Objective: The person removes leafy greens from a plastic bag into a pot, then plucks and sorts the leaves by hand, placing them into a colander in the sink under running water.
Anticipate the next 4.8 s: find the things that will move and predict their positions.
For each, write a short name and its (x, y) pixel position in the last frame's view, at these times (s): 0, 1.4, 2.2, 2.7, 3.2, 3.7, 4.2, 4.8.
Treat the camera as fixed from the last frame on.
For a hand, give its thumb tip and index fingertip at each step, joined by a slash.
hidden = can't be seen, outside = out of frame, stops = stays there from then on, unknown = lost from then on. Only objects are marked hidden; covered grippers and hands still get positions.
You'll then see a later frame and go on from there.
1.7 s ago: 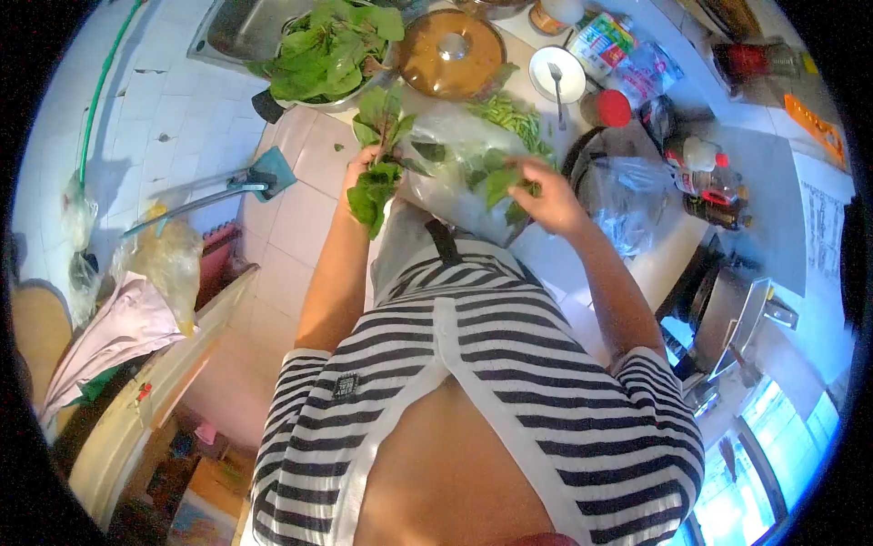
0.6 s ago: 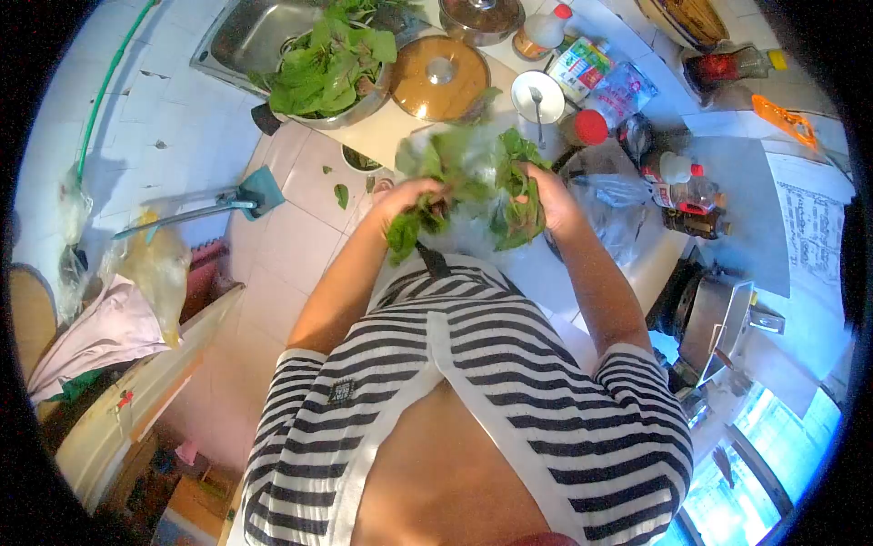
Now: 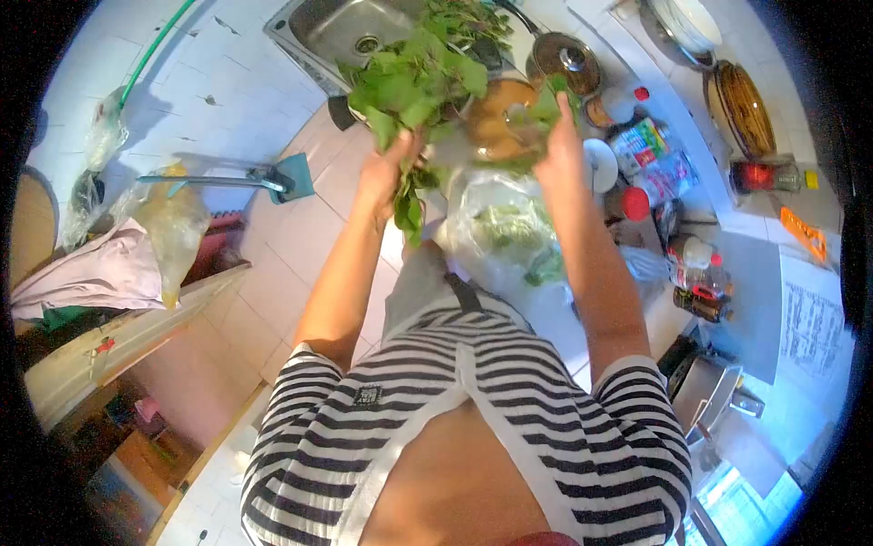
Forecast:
large green leaf: (372, 203) (372, 203) (372, 203) (372, 203) (372, 203) (377, 208) (374, 181) (401, 169)
crumpled green leaf: hidden (402, 199) (402, 199) (402, 199) (402, 199) (402, 199) (374, 196) hidden
left hand: (409, 132)/(413, 134) (341, 152)/(335, 142) (372, 271)/(374, 269) (375, 239)/(379, 236) (370, 234)/(375, 232) (366, 231)/(371, 231) (364, 228)/(370, 227) (367, 237)/(371, 236)
right hand: (562, 94)/(533, 96) (461, 112)/(459, 96) (418, 244)/(417, 240) (425, 219)/(426, 211) (414, 216)/(417, 212) (376, 210)/(380, 206) (371, 183)/(378, 180) (385, 174)/(398, 167)

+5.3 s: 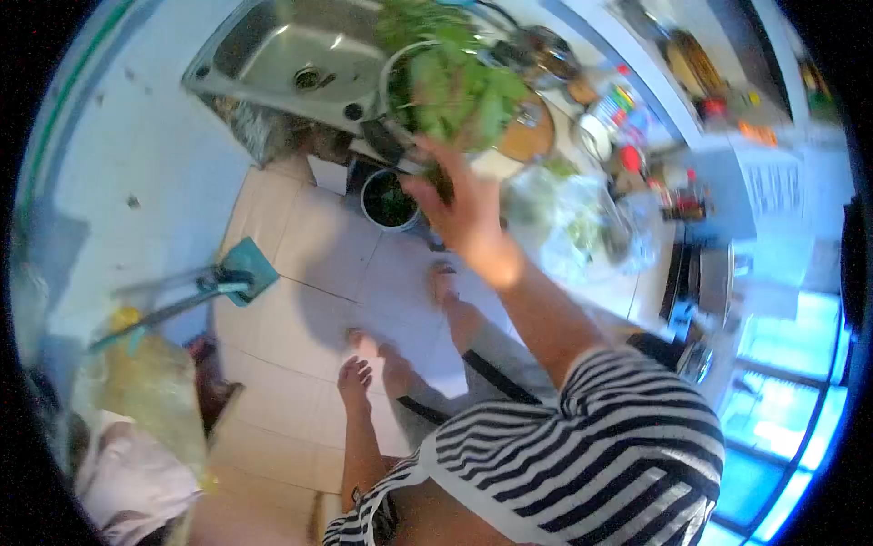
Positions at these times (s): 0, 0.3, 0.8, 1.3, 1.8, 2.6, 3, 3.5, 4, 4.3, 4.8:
clear plastic bag: (557, 221) (557, 221) (552, 226) (553, 224) (548, 239) (527, 246) (459, 316) (374, 397) (391, 377) (357, 400) (370, 341)
left hand: (355, 363)/(356, 357) (350, 327)/(348, 320) (560, 202)/(537, 189) (562, 197)/(546, 190) (555, 216)/(542, 212) (504, 258)/(493, 255) (415, 367)/(420, 332) (368, 468)/(372, 425) (348, 446)/(366, 409) (298, 446)/(302, 429) (326, 379)/(327, 368)
right hand: (406, 186)/(422, 144) (458, 101)/(477, 64) (561, 234)/(560, 230) (524, 218)/(519, 214) (581, 249)/(579, 246) (592, 229)/(588, 221) (466, 319)/(454, 317) (393, 379)/(379, 369) (395, 387)/(385, 375) (427, 386)/(421, 375) (389, 274)/(395, 269)

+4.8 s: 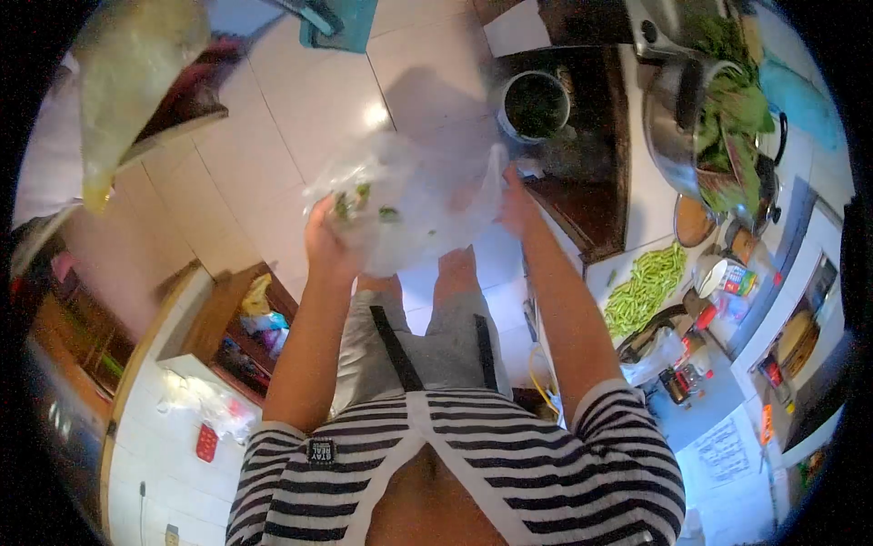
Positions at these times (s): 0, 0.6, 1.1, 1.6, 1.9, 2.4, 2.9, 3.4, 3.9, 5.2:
clear plastic bag: (406, 198) (553, 139) hidden hidden hidden hidden hidden hidden hidden hidden
steel pot with black handles: (703, 130) (703, 130) (703, 130) (703, 130) (703, 130) (703, 130) (709, 162) (727, 38) outside outside
left hand: (336, 197)/(349, 185) (424, 213)/(421, 189) (402, 231)/(397, 222) (440, 215)/(438, 206) (425, 245)/(423, 234) (527, 57)/(524, 43) (712, 105)/(707, 83) outside outside outside
right hand: (499, 167)/(497, 166) (568, 137)/(560, 132) (507, 147)/(504, 150) (454, 149)/(458, 149) (522, 130)/(529, 132) (686, 249)/(673, 238) (713, 231)/(720, 227) (775, 133)/(765, 135) (721, 101)/(722, 100) (738, 148)/(742, 164)

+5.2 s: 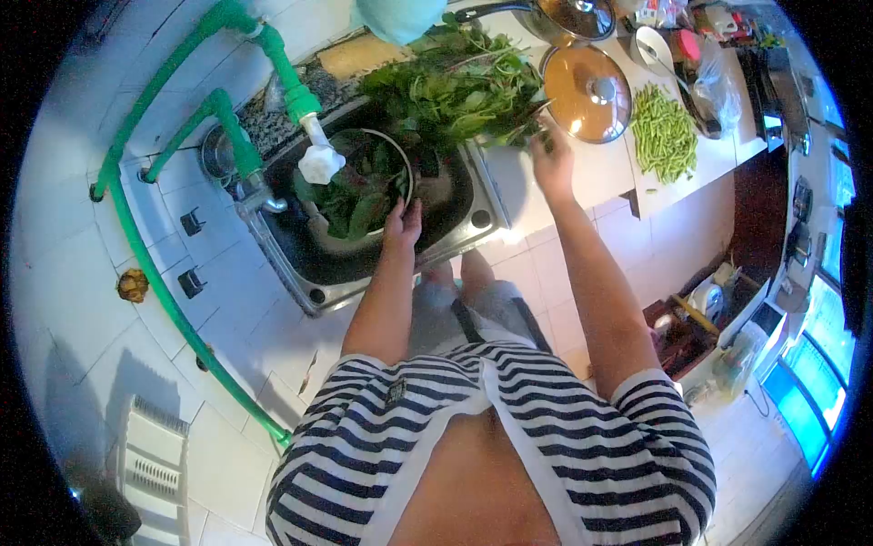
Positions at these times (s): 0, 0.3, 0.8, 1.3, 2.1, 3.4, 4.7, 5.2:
pile of leafy greens: (457, 89) (457, 89) (457, 89) (457, 89) (482, 92) (466, 92) stops
leafy sprig: hidden hidden hidden hidden hidden hidden (526, 143) (519, 194)
left hand: (398, 203)/(405, 201) (345, 204)/(322, 192) (345, 158)/(309, 151) (412, 119)/(400, 124) (493, 72)/(490, 87) (521, 115)/(516, 120) (497, 103)/(491, 96) (513, 176)/(512, 190)
right hand: (533, 139)/(542, 118) (529, 152)/(537, 139) (441, 190)/(440, 181) (437, 135)/(442, 143) (538, 146)/(543, 141) (578, 166)/(586, 153) (512, 153)/(508, 156) (531, 199)/(525, 194)

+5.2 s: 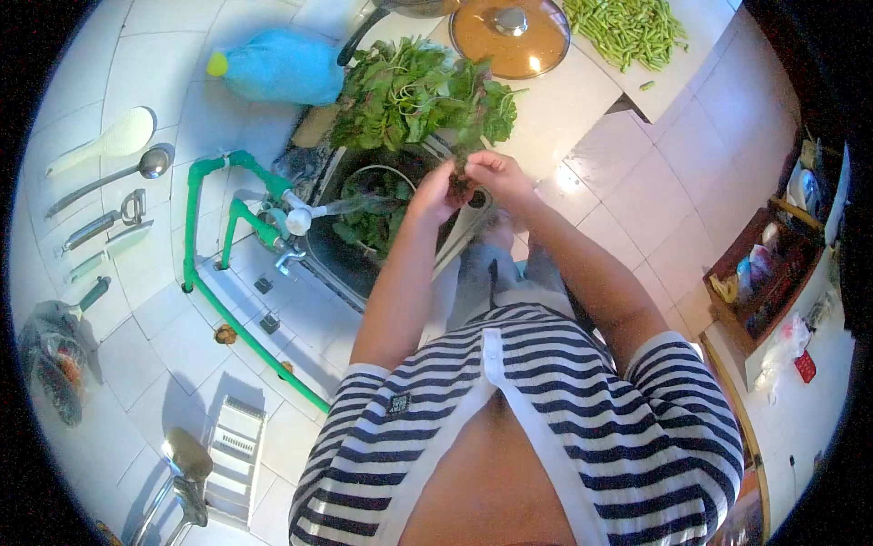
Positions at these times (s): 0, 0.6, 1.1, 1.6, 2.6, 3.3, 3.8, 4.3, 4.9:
leafy sprig: (462, 167) (471, 180) (503, 179) (534, 151) (567, 203) hidden hidden hidden hidden
left hand: (452, 154)/(463, 165) (477, 195)/(479, 192) (456, 212)/(460, 208) (488, 150)/(480, 153) (521, 178)/(518, 164) (492, 161)/(489, 159) (452, 176)/(450, 156) (444, 164)/(463, 158) (461, 182)/(460, 152)
right hand: (469, 167)/(464, 165) (484, 183)/(481, 175) (510, 178)/(504, 175) (532, 156)/(531, 141) (574, 195)/(567, 189) (524, 167)/(531, 144) (478, 148)/(472, 138) (473, 139)/(467, 129) (509, 144)/(489, 123)

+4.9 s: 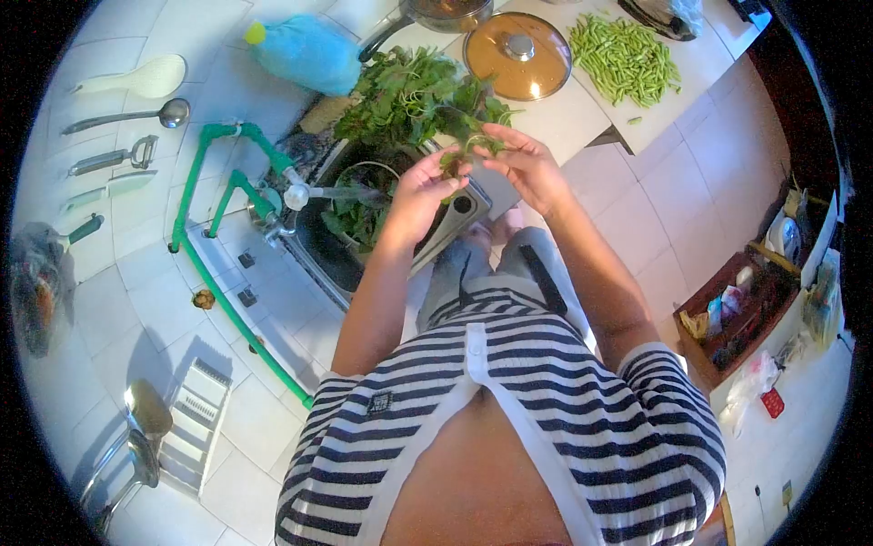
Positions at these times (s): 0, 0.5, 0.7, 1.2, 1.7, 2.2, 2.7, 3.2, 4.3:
pile of leafy greens: (416, 98) (416, 98) (415, 100) (436, 105) stops
left hand: (455, 177)/(458, 152) (407, 126)/(394, 116) (453, 121)/(449, 105) (399, 149)/(397, 142) (372, 108)/(372, 108) (404, 131)/(412, 128) (405, 84)/(396, 80) (402, 106)/(401, 108) (415, 155)/(409, 153)
right hand: (502, 150)/(487, 130) (496, 134)/(497, 120) (463, 115)/(455, 92) (475, 133)/(461, 111) (473, 179)/(467, 170) (420, 111)/(420, 109) (522, 131)/(523, 129) (497, 153)/(501, 142) (442, 140)/(433, 143)

